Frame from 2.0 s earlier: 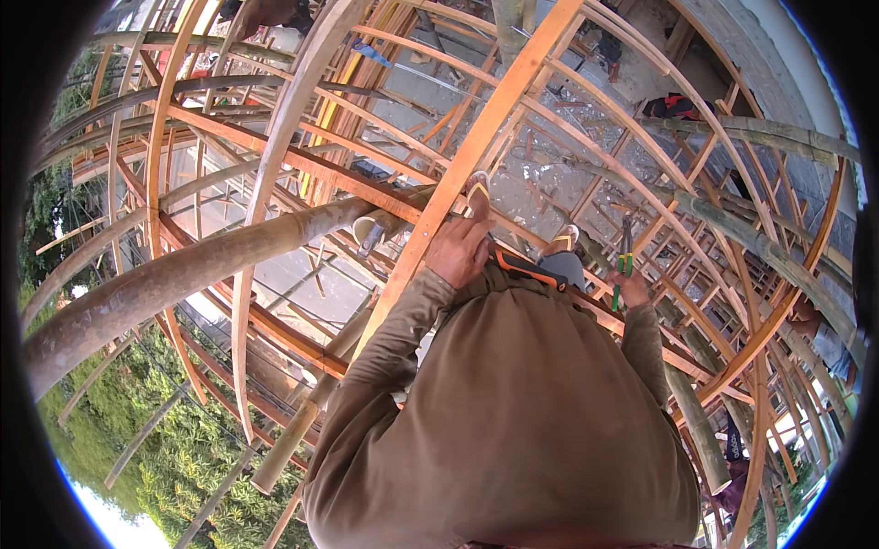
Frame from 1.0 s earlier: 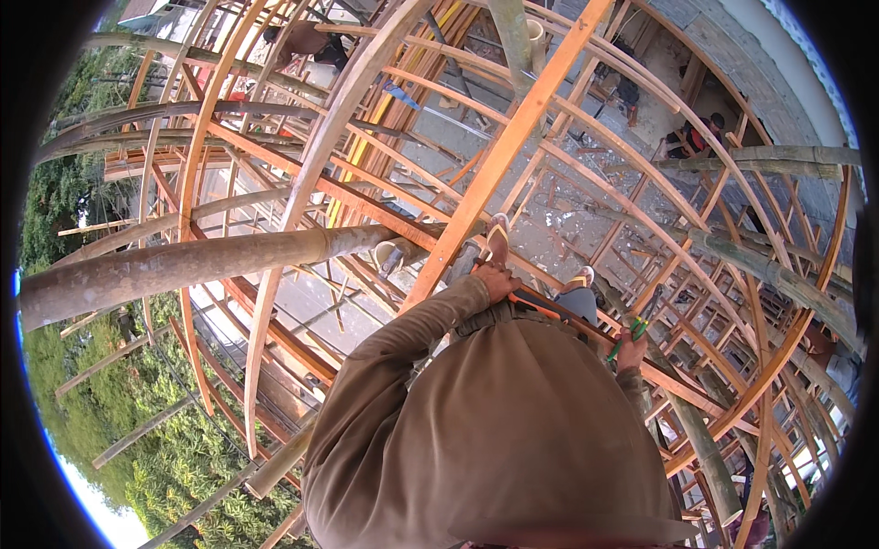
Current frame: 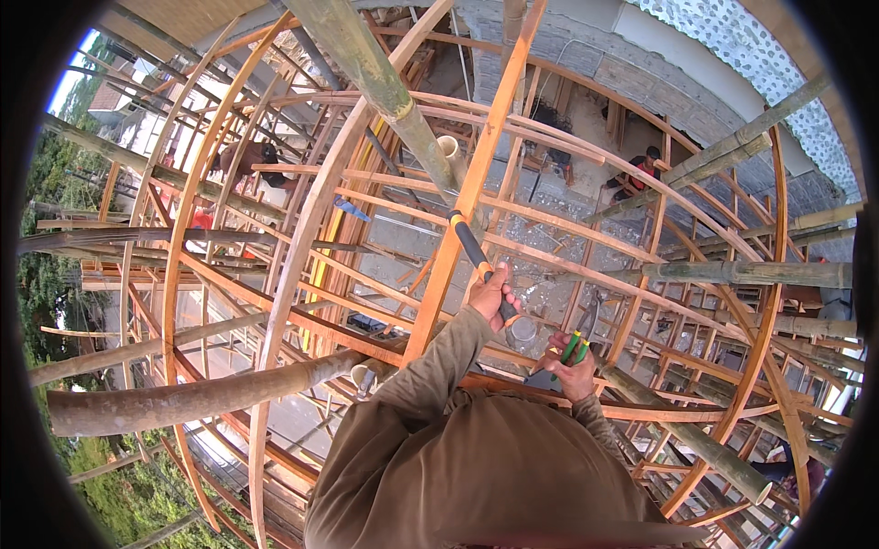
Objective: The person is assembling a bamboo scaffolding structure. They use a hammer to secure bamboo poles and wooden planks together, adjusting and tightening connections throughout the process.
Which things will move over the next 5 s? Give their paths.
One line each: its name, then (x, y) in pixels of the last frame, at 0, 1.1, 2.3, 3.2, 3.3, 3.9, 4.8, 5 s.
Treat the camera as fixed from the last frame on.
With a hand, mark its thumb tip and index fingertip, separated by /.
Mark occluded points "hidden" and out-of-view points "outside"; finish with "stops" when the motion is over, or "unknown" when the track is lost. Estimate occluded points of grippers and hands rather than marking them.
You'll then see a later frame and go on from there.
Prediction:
hammer with orange and black handle: (481, 266) (491, 140) hidden hidden hidden hidden hidden hidden
green-handled pincers: (578, 340) (564, 137) (462, 121) (613, 368) (611, 379) (598, 389) (580, 382) (579, 381)
left hand: (501, 262)/(502, 280) (494, 123)/(505, 119) (409, 312)/(413, 310) (487, 374)/(475, 364) (488, 372)/(472, 364) (490, 366)/(470, 363) (477, 361)/(461, 359) (462, 359)/(448, 358)
right hand: (546, 364)/(563, 340) (519, 160)/(541, 140) (450, 145)/(462, 131) (602, 377)/(612, 376) (600, 389)/(614, 384) (589, 391)/(600, 389) (574, 396)/(584, 388) (571, 394)/(582, 387)

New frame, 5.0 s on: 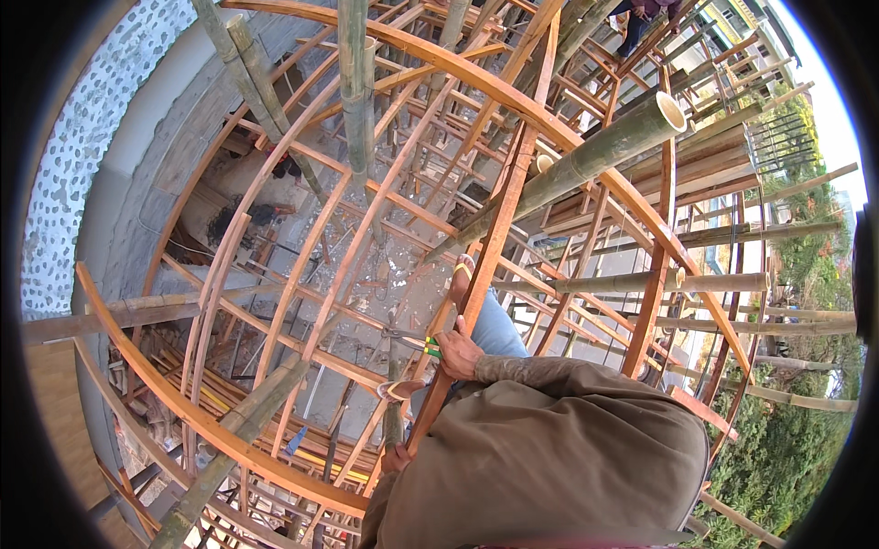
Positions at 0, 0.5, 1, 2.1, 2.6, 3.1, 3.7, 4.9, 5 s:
green-handled pincers: (430, 346) (437, 272) (604, 243) (622, 177) (621, 177) (614, 159) (608, 167) (599, 169) (601, 173)
left hand: (400, 442)/(402, 448) (401, 451)/(401, 453) (448, 363)/(430, 349) (457, 369)/(437, 356) (459, 373)/(440, 358) (454, 367)/(436, 356) (448, 323)/(433, 316) (484, 212)/(468, 223) (476, 218)/(460, 230)
right hand: (443, 356)/(438, 342) (435, 286)/(436, 286) (587, 247)/(591, 242) (613, 179)/(623, 186) (612, 180)/(625, 188) (607, 174)/(618, 181) (600, 170)/(612, 177) (593, 174)/(604, 179) (596, 177)/(606, 180)

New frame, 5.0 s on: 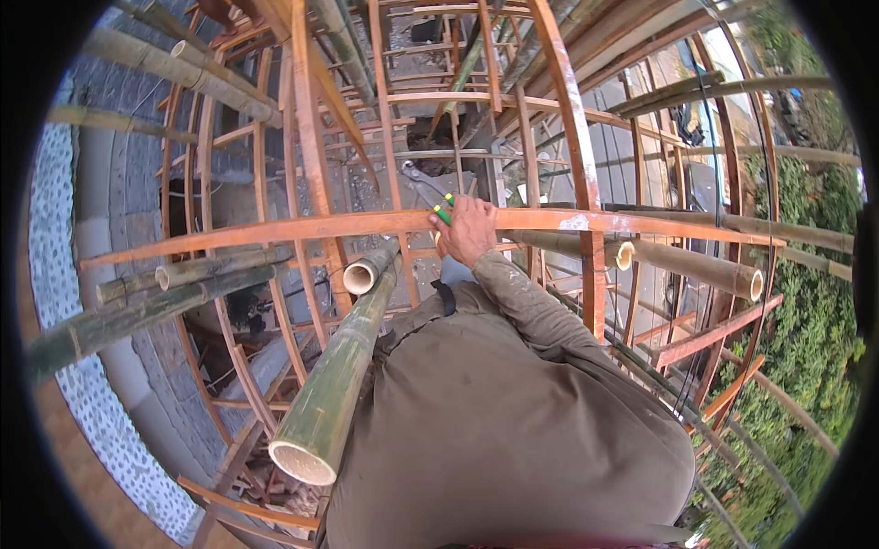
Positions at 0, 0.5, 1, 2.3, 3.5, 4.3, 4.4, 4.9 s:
green-handled pincers: (441, 203) (360, 204) (300, 227) (321, 229) (315, 224) (315, 239) (315, 236) (335, 219)
right hand: (433, 219)/(454, 205) (359, 217)/(360, 196) (296, 227)/(290, 224) (313, 217)/(312, 211) (305, 215)/(307, 214) (305, 232)/(309, 223) (305, 229)/(308, 220) (351, 223)/(351, 205)

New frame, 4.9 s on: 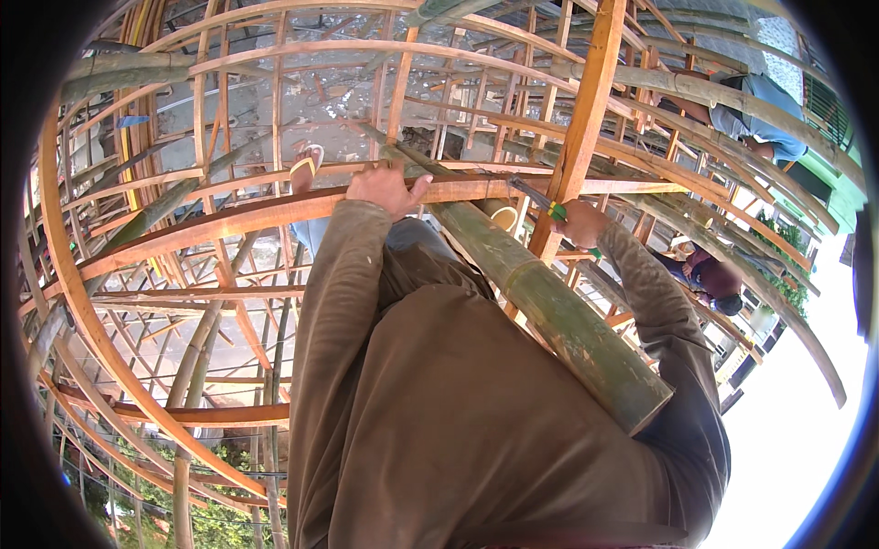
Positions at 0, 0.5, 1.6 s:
green-handled pincers: (555, 209) (559, 204) (547, 226)
right hand: (553, 230)/(562, 230) (571, 212)/(569, 190) (556, 238)/(565, 235)

